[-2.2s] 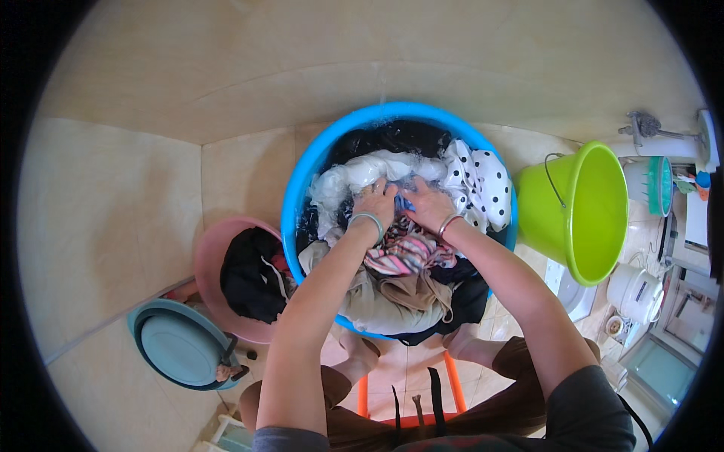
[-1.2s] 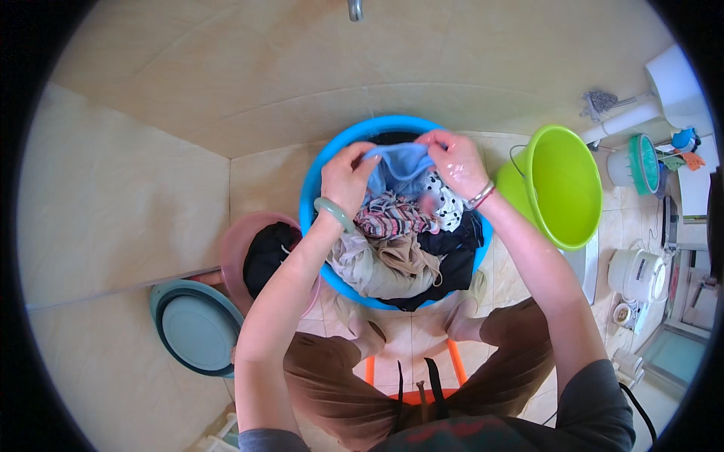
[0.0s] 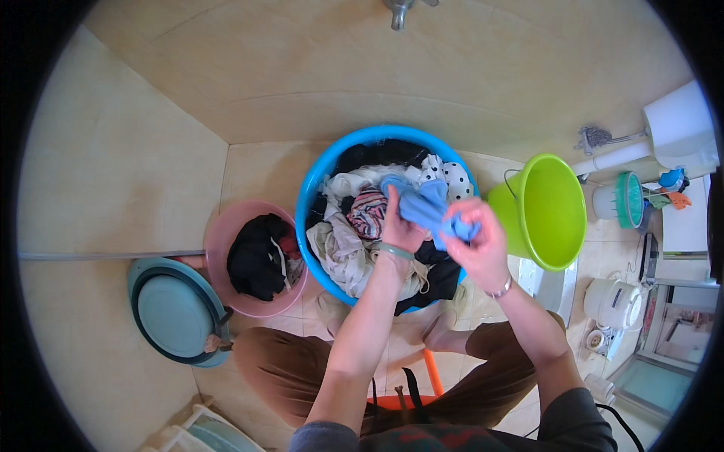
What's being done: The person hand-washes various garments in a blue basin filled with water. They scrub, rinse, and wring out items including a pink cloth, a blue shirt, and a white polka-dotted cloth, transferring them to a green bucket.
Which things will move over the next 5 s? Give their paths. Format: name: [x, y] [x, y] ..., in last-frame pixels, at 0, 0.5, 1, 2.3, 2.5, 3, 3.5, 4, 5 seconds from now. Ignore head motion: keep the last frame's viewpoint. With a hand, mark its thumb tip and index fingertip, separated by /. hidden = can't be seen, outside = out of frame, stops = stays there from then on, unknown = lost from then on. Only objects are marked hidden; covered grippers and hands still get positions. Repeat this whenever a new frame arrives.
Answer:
light blue shirt: [427, 210] [435, 215] [440, 235] [435, 202] [427, 195] [423, 200] [410, 228] [432, 235] [413, 234]
left hand: [394, 188]/[426, 190] [394, 213]/[429, 220] [422, 225]/[446, 221] [451, 254]/[446, 260] [445, 249]/[437, 247] [436, 237]/[423, 232] [404, 186]/[430, 192] [426, 196]/[454, 213] [408, 182]/[440, 200]
right hand: [446, 240]/[465, 227] [454, 161]/[462, 148] [460, 210]/[450, 209] [412, 214]/[407, 201] [402, 212]/[404, 206] [402, 211]/[410, 209] [445, 182]/[431, 191] [440, 171]/[433, 146] [469, 171]/[418, 155]

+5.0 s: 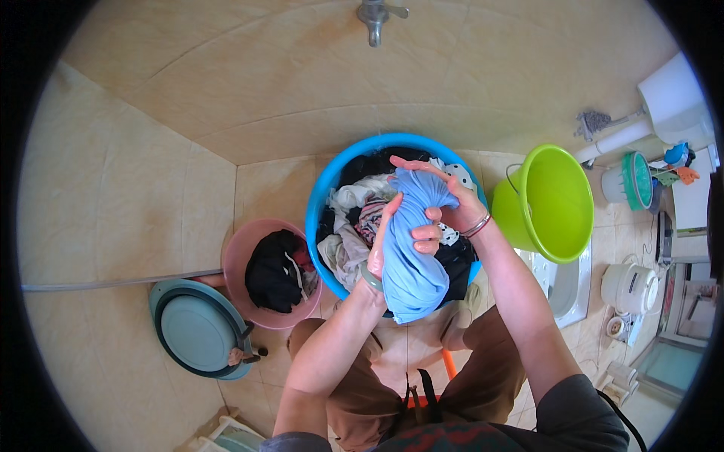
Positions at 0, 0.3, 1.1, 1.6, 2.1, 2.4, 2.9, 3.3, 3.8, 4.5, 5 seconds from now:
light blue shirt: [409, 243] [408, 247] [423, 229] [408, 221] [408, 220] [408, 226] [453, 210] [486, 217] [535, 222] [563, 198] [537, 208]
pink striped garment: [371, 219] [371, 219] [371, 219] [371, 219] [371, 219] [371, 219] [371, 219] [371, 219] [371, 219] [371, 219] [397, 211]
left hand: [400, 193]/[433, 208] [404, 197]/[443, 217] [443, 233]/[437, 231] [431, 232]/[419, 231] [429, 224]/[411, 209] [397, 194]/[402, 185] [378, 198]/[381, 198] [431, 207]/[434, 189] [454, 190]/[456, 191] [472, 240]/[471, 230] [386, 207]/[378, 203]
right hand: [457, 177]/[408, 166] [437, 182]/[429, 172] [400, 184]/[396, 184] [390, 176]/[393, 194] [403, 171]/[393, 182] [433, 189]/[417, 185] [484, 226]/[486, 208] [523, 224]/[535, 201] [580, 195]/[563, 187] [571, 198]/[572, 187] [428, 242]/[434, 199]

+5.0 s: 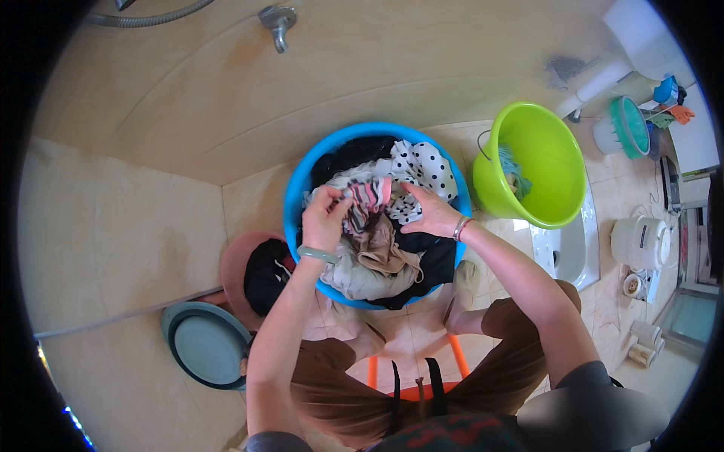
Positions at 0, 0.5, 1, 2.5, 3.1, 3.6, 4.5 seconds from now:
pink striped garment: [364, 202] [341, 156] [368, 197] [364, 208] [373, 204] [384, 216] [360, 209]
left hand: [350, 200]/[343, 198] [277, 159]/[260, 147] [364, 213]/[351, 191] [341, 201]/[360, 188] [337, 198]/[341, 197] [366, 206]/[358, 201] [327, 200]/[344, 195]
right hand: [404, 228]/[404, 183] [381, 192]/[384, 166] [370, 206]/[375, 185] [327, 232]/[327, 223] [374, 173]/[377, 165] [388, 198]/[387, 192] [328, 243]/[321, 221]

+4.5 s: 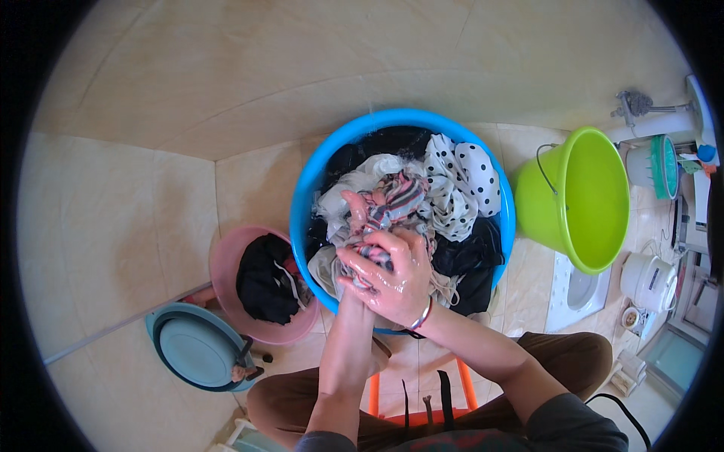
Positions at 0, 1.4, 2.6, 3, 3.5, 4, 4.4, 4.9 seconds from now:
pink striped garment: [387, 220] [382, 214] [388, 228] [393, 226] [414, 220] [421, 256] [419, 251] [425, 221]
left hand: [350, 210]/[374, 207] [374, 204]/[371, 198] [353, 204]/[368, 212] [373, 225]/[354, 176] [383, 231]/[371, 208] [423, 243]/[435, 226] [361, 236]/[365, 218] [323, 224]/[308, 208]
right hand: [352, 276]/[349, 253] [395, 204]/[389, 195] [397, 185]/[399, 187] [427, 215]/[421, 188] [452, 196]/[450, 189] [444, 240]/[439, 183] [455, 247]/[468, 226] [522, 185]/[526, 150]

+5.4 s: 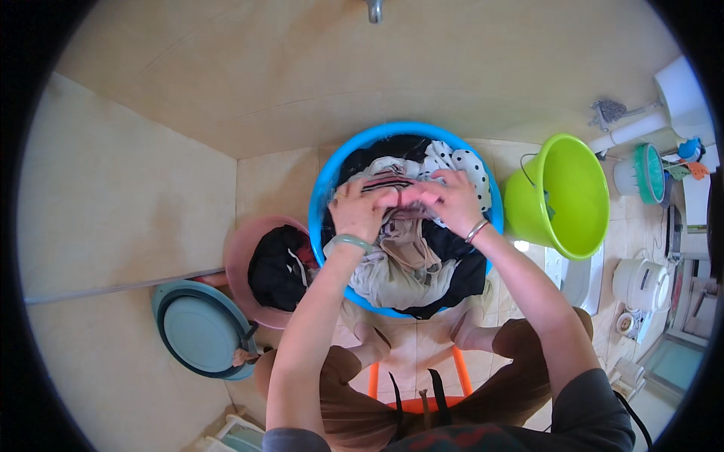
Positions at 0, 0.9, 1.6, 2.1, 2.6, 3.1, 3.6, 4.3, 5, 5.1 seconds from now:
pink striped garment: [398, 190] hidden [406, 183] [427, 137] [407, 197] [408, 209] [434, 160] [441, 184] [442, 195] [437, 213]
left hand: [379, 206]/[383, 192] [399, 234]/[400, 227] [375, 187]/[377, 181] [379, 133]/[379, 109] [394, 213]/[397, 193] [391, 213]/[391, 204] [420, 126]/[422, 130] [392, 192]/[407, 209] [401, 199]/[439, 208] [399, 196]/[446, 209]
right hand: [429, 200]/[422, 185] [414, 223]/[408, 207] [441, 168]/[429, 160] [510, 112]/[492, 88] [416, 212]/[405, 190] [417, 212]/[407, 205] [455, 141]/[439, 130] [449, 191]/[453, 167] [474, 144]/[477, 138] [451, 168]/[456, 164]

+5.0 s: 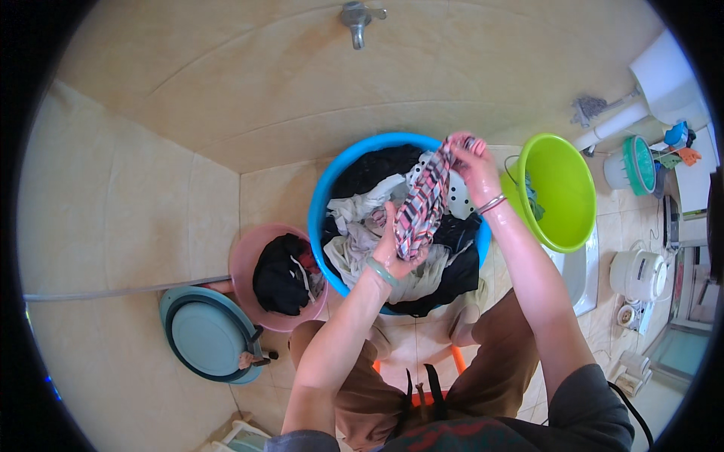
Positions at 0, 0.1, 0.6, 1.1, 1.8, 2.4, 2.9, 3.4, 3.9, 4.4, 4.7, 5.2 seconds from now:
pink striped garment: [428, 198] [424, 215] [417, 213] [416, 221] [416, 203] [412, 203] [416, 236] [411, 232] [413, 222] [427, 233] [422, 243] [415, 242]
left hand: [391, 203]/[426, 210] [388, 200]/[432, 210] [395, 202]/[418, 195] [398, 218]/[443, 218] [449, 242]/[447, 235] [445, 251]/[429, 236] [414, 202]/[422, 208] [393, 193]/[423, 200] [395, 192]/[417, 190] [423, 207]/[448, 216] [443, 228]/[442, 227] [436, 234]/[426, 216]
right hand: [454, 150]/[456, 144] [436, 173]/[441, 170] [441, 207]/[425, 198] [429, 195]/[404, 175] [399, 210]/[401, 207] [400, 225]/[410, 220] [414, 218]/[414, 219] [441, 168]/[421, 188] [425, 197]/[412, 194] [436, 187]/[419, 156] [410, 205]/[395, 184] [389, 190]/[392, 204]

